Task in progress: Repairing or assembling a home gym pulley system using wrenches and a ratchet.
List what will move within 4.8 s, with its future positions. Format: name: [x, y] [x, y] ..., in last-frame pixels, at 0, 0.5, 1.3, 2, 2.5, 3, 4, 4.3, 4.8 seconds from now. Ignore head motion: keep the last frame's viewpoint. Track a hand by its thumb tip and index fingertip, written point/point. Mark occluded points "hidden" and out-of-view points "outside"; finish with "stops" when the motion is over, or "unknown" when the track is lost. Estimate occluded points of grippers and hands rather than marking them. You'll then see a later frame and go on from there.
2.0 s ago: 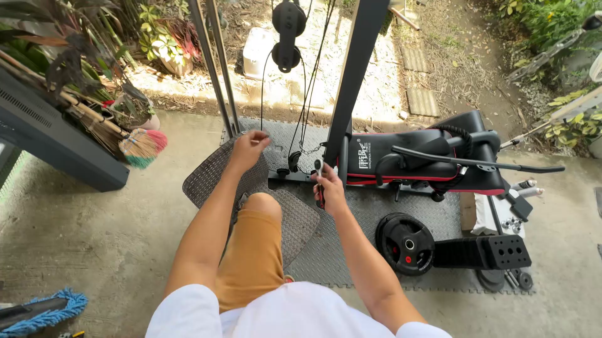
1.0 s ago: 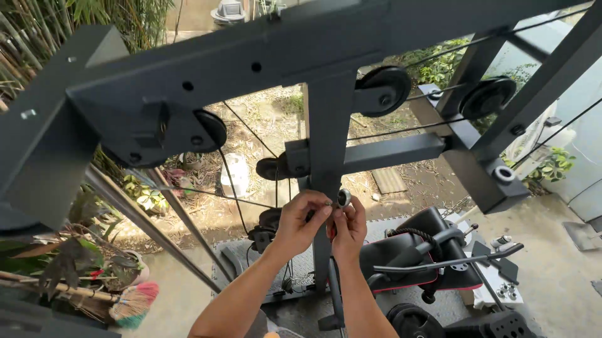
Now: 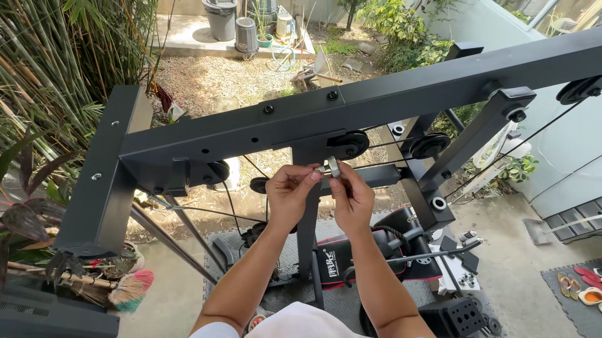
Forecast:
ratchet with red and black handle: [339, 178] [361, 163] [390, 64] [386, 72] [382, 71] [383, 73] [387, 73] [387, 73] [384, 65]
small metal socket bit: [321, 169] [342, 157] [369, 73] [360, 79] [359, 80] [361, 84] [366, 79] [368, 78] [362, 82]
left hand: [316, 175]/[312, 171] [341, 162]/[336, 155] [366, 75]/[370, 51] [355, 81]/[361, 54] [368, 128]/[336, 96] [370, 132]/[337, 97] [370, 124]/[342, 88] [369, 122]/[339, 91] [376, 129]/[343, 92]
right hand: [333, 179]/[338, 162] [357, 167]/[360, 148] [397, 68]/[383, 56] [393, 75]/[389, 66] [381, 66]/[391, 71] [386, 63]/[393, 67] [387, 71]/[395, 72] [385, 74]/[396, 74] [386, 49]/[392, 62]

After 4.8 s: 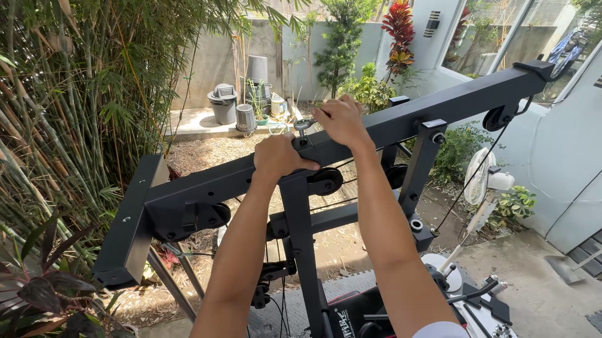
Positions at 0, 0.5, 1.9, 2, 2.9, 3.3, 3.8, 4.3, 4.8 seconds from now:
right hand: [314, 107]/[324, 116] [313, 124]/[321, 123] [312, 130]/[314, 126] [316, 131]/[318, 129] [322, 120]/[321, 119] [320, 125]/[319, 123] [315, 112]/[311, 111] [315, 110]/[311, 108] [319, 121]/[315, 119]

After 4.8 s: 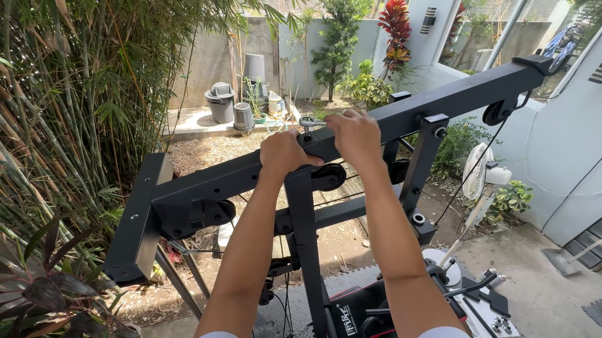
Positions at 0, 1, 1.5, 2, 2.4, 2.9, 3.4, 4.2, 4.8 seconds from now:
ratchet with red and black handle: [325, 123] [323, 112] [322, 119] [323, 113] [325, 119] [322, 108] [332, 108] [326, 116] [314, 134]
small metal socket bit: [307, 131] [306, 127] [303, 125] [302, 123] [303, 125] [302, 121] [314, 111] [314, 122] [302, 138]
left hand: [323, 168]/[293, 140] [323, 165]/[293, 137] [307, 132]/[302, 108] [304, 134]/[300, 113] [301, 134]/[300, 111] [298, 132]/[297, 104] [326, 169]/[328, 159] [324, 161]/[325, 167] [300, 193]/[305, 188]
right hand: [332, 122]/[328, 120] [326, 110]/[321, 108] [327, 123]/[322, 116] [328, 112]/[328, 105] [332, 121]/[328, 115] [332, 106]/[328, 101] [335, 112]/[338, 102] [325, 123]/[321, 106] [308, 141]/[300, 119]

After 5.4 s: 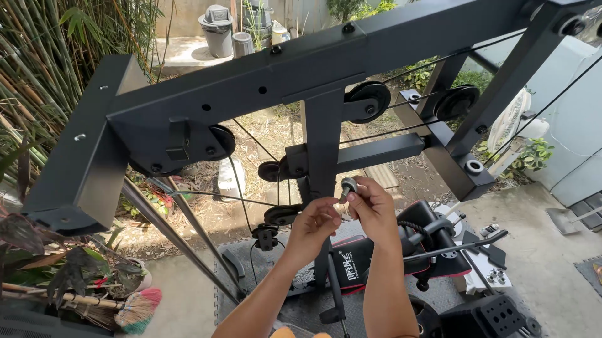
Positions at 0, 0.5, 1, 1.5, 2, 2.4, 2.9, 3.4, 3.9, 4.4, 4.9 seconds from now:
ratchet with red and black handle: [356, 191] [367, 273] outside outside hidden hidden hidden hidden hidden outside outside
small metal socket bit: [344, 195] [357, 266] outside outside outside outside hidden hidden hidden hidden hidden
left hand: [338, 222]/[336, 201] [362, 287]/[354, 266] outside unknown
right hand: [349, 194]/[350, 180] [366, 268]/[366, 257] outside outside unknown

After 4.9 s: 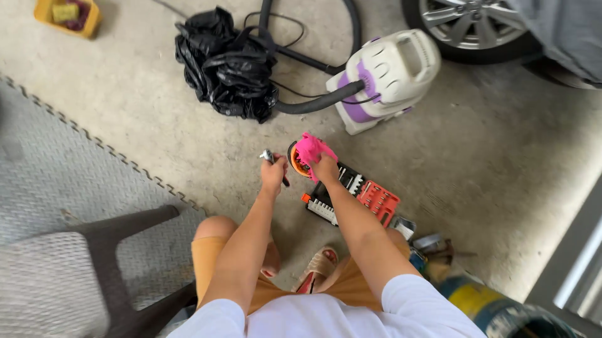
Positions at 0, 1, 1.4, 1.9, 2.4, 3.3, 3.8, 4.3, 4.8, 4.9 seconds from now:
ratchet with red and black handle: [275, 167] [273, 149] [270, 148] [211, 143] outside outside hidden hidden hidden hidden
silver adjustable wrench: hidden [308, 127] [313, 126] [237, 109] outside outside hidden hidden hidden hidden
pink cloth: [313, 150] [335, 176] [335, 176] [335, 176] [335, 176] hidden hidden hidden hidden hidden
left hand: [284, 156]/[281, 156] [283, 139]/[277, 138] [279, 138]/[273, 136] [219, 121]/[218, 128] outside outside unknown
right hand: [310, 161]/[319, 156] [313, 125]/[313, 111] [320, 118]/[321, 115] [280, 117]/[281, 115] outside unknown

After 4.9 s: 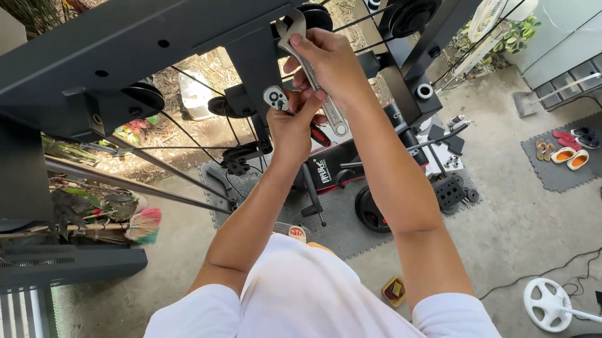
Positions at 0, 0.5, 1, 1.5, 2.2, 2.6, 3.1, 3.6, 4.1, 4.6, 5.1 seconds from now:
ratchet with red and black handle: [297, 116] [302, 120] [301, 119] [299, 121] [293, 118] [291, 118] [291, 116] [314, 102] stops
silver adjustable wrench: [311, 75] [316, 83] [318, 80] [315, 84] [309, 83] [307, 83] [310, 80] [331, 69] [333, 65] [329, 69] [333, 66]
left hand: [319, 95]/[297, 109] [323, 96]/[301, 111] [323, 98]/[300, 111] [320, 100]/[298, 112] [315, 96]/[290, 109] [311, 95]/[286, 109] [312, 92]/[287, 107] [337, 78]/[313, 92] [340, 74]/[314, 89] [334, 75]/[310, 89] [339, 71]/[314, 84]

